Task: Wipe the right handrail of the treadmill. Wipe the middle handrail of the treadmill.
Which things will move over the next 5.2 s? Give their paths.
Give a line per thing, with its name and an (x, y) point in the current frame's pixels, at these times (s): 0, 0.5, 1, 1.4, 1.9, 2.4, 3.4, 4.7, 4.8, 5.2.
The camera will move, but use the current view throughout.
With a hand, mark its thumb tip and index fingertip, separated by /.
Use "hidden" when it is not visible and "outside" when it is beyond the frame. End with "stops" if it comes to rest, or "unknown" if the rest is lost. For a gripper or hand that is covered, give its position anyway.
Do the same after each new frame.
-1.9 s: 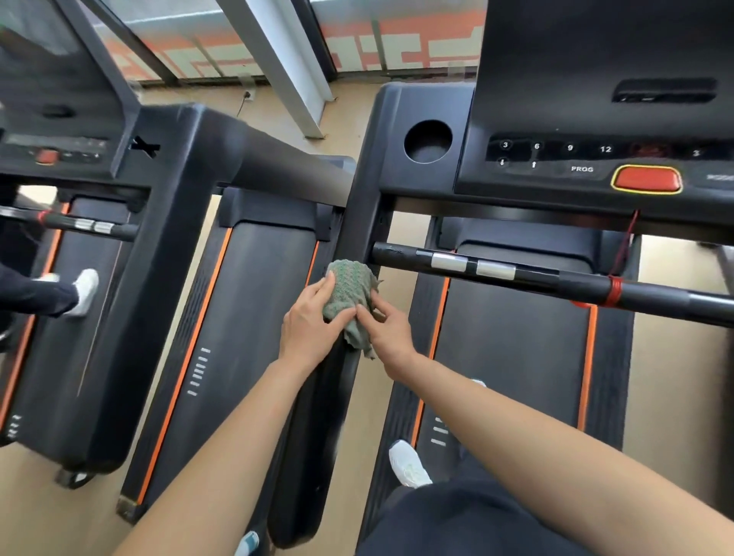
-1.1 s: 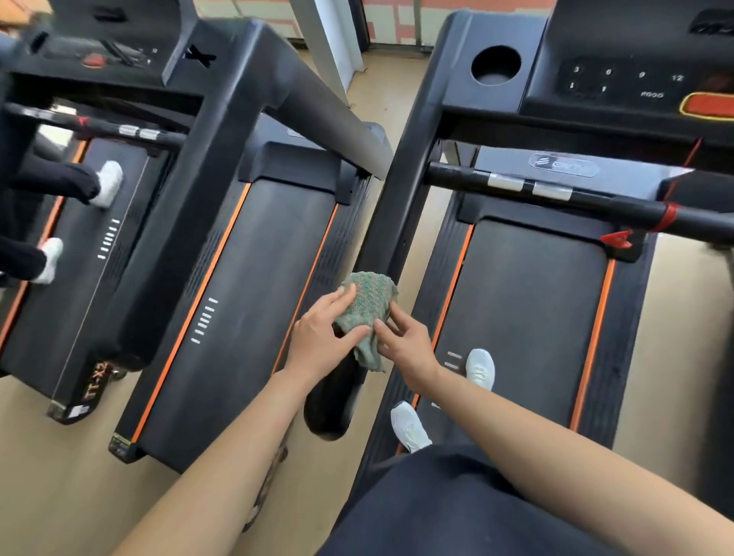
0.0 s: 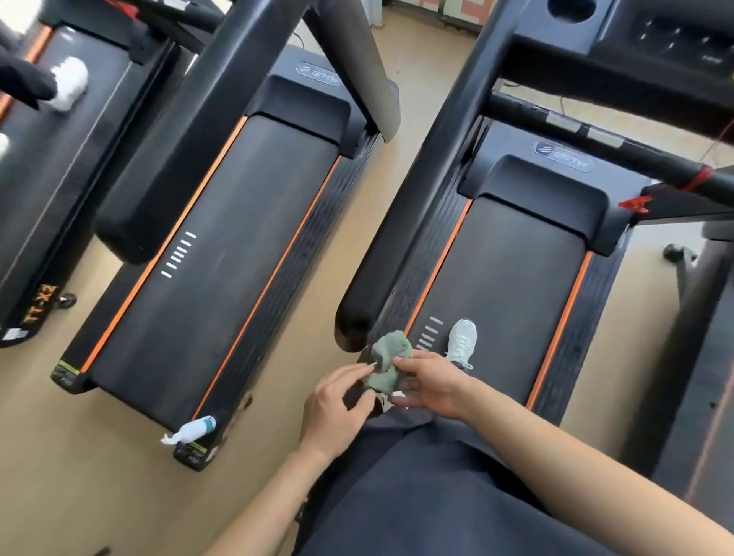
green cleaning cloth: (388, 360) (374, 341) (401, 288) (420, 252) (450, 198) (472, 153) (424, 254) (493, 166) (513, 164) (571, 170)
left hand: (369, 390)/(372, 368) (358, 305)/(347, 286) (375, 291)/(352, 291) (371, 293)/(354, 286) (440, 207)/(396, 183) (438, 206)/(396, 187) (429, 199)/(392, 185) (430, 201)/(395, 185) (430, 204)/(396, 181) (558, 161)/(564, 147)
right hand: (393, 363)/(384, 361) (394, 310)/(365, 328) (418, 258)/(389, 278) (440, 223)/(411, 240) (465, 170)/(437, 186) (477, 130)/(461, 139) (435, 229)/(414, 252) (502, 156)/(490, 164) (520, 158)/(515, 163) (573, 155)/(579, 161)

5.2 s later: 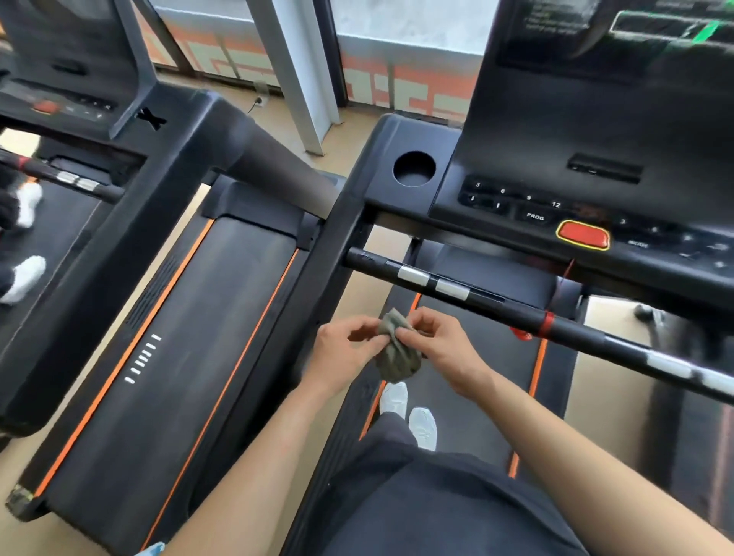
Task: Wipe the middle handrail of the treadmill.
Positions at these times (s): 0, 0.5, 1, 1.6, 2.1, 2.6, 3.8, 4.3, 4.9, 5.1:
green cleaning cloth: (396, 347) (446, 338) (502, 303) (543, 323) (505, 309) (438, 288) (438, 290) (488, 310) (387, 272) (373, 264)
left hand: (383, 338)/(387, 325) (436, 318)/(428, 322) (494, 278)/(493, 278) (529, 324)/(545, 308) (505, 314)/(517, 298) (427, 287)/(433, 269) (415, 295)/(421, 276) (459, 310)/(466, 293) (361, 274)/(370, 264) (356, 281)/(361, 274)
right hand: (397, 331)/(403, 337) (463, 329)/(478, 345) (502, 315)/(522, 291) (555, 346)/(555, 325) (507, 321)/(513, 311) (450, 299)/(456, 277) (452, 314)/(455, 285) (508, 337)/(513, 305) (412, 290)/(401, 262) (397, 288)/(381, 258)

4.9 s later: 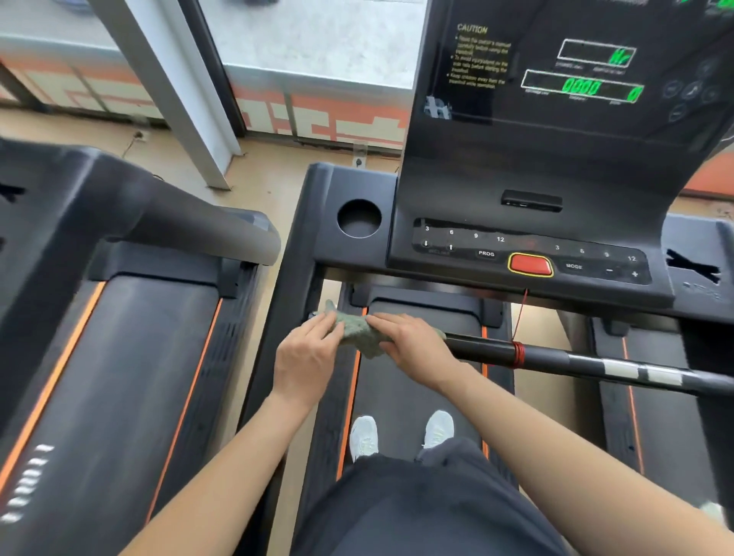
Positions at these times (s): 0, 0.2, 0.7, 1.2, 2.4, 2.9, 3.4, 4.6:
green cleaning cloth: (357, 332) (340, 327) (396, 339) (421, 342) (474, 365) (460, 366) (431, 366) (391, 356)
left hand: (328, 340)/(337, 328) (325, 350)/(329, 340) (391, 357)/(381, 325) (400, 339)/(397, 337) (465, 366)/(475, 355) (438, 349)/(452, 353) (406, 346)/(427, 350) (377, 345)/(386, 334)
right hand: (386, 347)/(369, 319) (371, 349)/(348, 320) (425, 357)/(406, 328) (462, 356)/(451, 326) (505, 365)/(495, 343) (510, 364)/(499, 346) (505, 362)/(498, 345) (475, 357)/(467, 342)

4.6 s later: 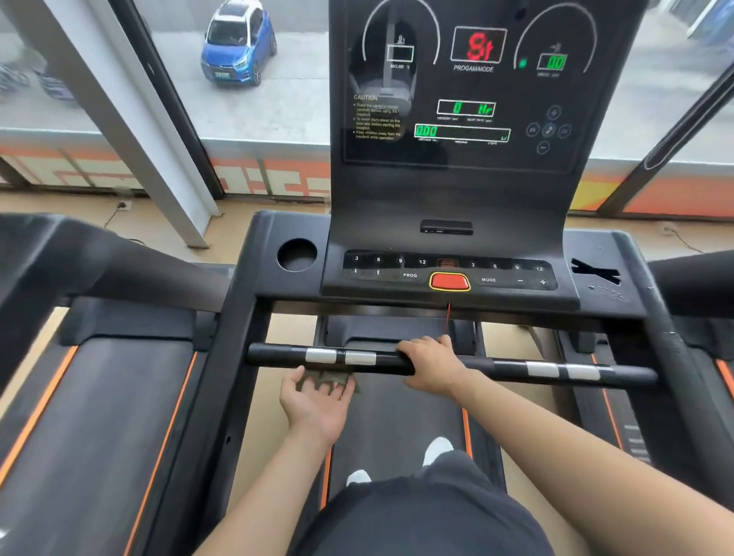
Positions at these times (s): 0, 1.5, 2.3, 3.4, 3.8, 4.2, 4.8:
green cleaning cloth: (328, 377) (367, 378) (260, 325) (263, 366) (275, 355) (260, 348) (307, 360)
left hand: (311, 366)/(325, 358) (347, 378)/(364, 363) (289, 372)/(277, 342) (239, 398)/(211, 368) (243, 402)/(211, 369) stops
right hand: (410, 372)/(403, 359) (400, 376)/(393, 362) (397, 371)/(393, 361) (260, 354)/(261, 355) (296, 362)/(267, 360) (283, 376)/(253, 370) (322, 366)/(309, 338)

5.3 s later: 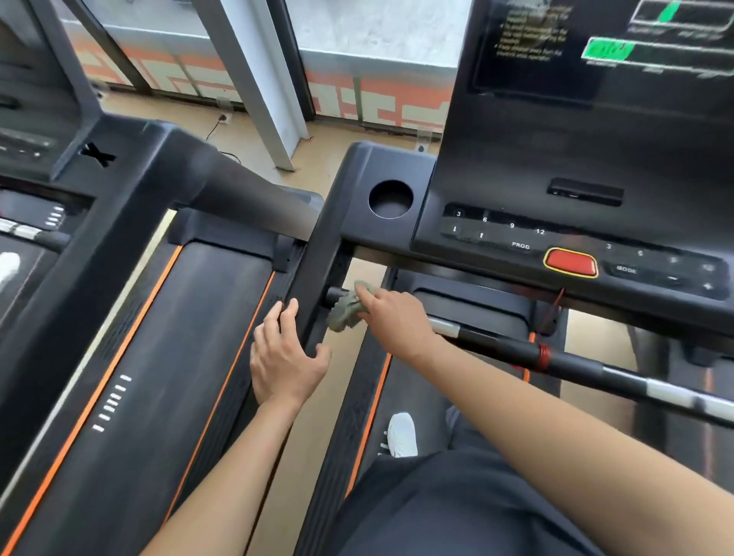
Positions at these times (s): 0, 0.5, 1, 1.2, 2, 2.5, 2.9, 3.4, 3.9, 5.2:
green cleaning cloth: (347, 308) (472, 337) (408, 323) (362, 319) (388, 183) (377, 201) (377, 198) (384, 192) (360, 217) (385, 300)
left hand: (321, 348)/(292, 305) (320, 350)/(290, 305) (320, 350)/(290, 305) (316, 345)/(291, 305) (315, 289)/(293, 271) (320, 291)/(293, 270) (321, 291)/(293, 271) (320, 291)/(292, 272) (320, 291)/(292, 271) (324, 296)/(293, 271)
right hand: (362, 315)/(362, 292) (498, 343)/(495, 328) (423, 329)/(428, 326) (377, 321)/(372, 314) (403, 193)/(388, 175) (373, 239)/(366, 199) (355, 235)/(365, 212) (389, 235)/(390, 200) (378, 261)/(355, 234) (393, 325)/(389, 311)

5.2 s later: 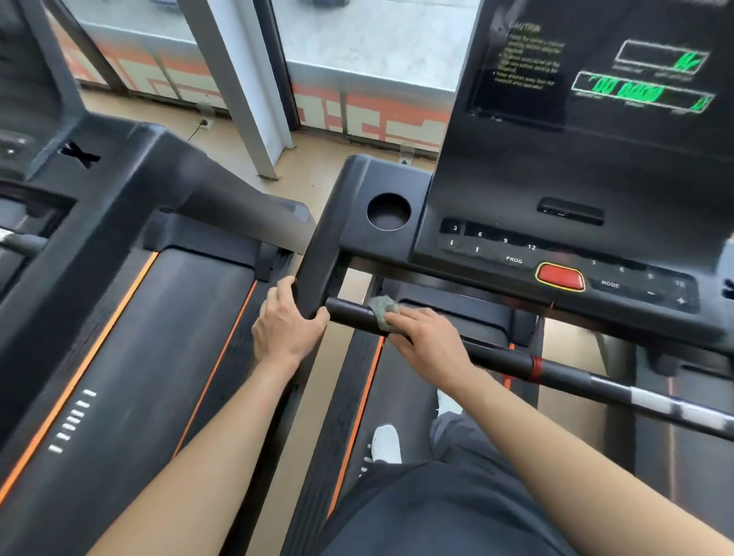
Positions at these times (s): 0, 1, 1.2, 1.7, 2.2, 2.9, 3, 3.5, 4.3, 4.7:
green cleaning cloth: (385, 312) (446, 338) (473, 377) (472, 373) (391, 346) (398, 348) (425, 357) (577, 429) (546, 373) (609, 394)
left hand: (323, 307)/(291, 281) (322, 312)/(293, 282) (319, 315)/(296, 284) (312, 330)/(299, 290) (313, 328)/(301, 291) (314, 328)/(302, 290) (314, 330)/(302, 291) (325, 327)/(321, 295) (534, 392)/(543, 356) (522, 394)/(534, 358)
right hand: (393, 337)/(389, 323) (449, 366)/(449, 369) (481, 396)/(479, 391) (494, 373)/(477, 365) (413, 350)/(391, 344) (410, 351)/(399, 348) (438, 360)/(430, 357) (581, 431)/(578, 422) (547, 396)/(554, 355) (627, 426)/(636, 386)

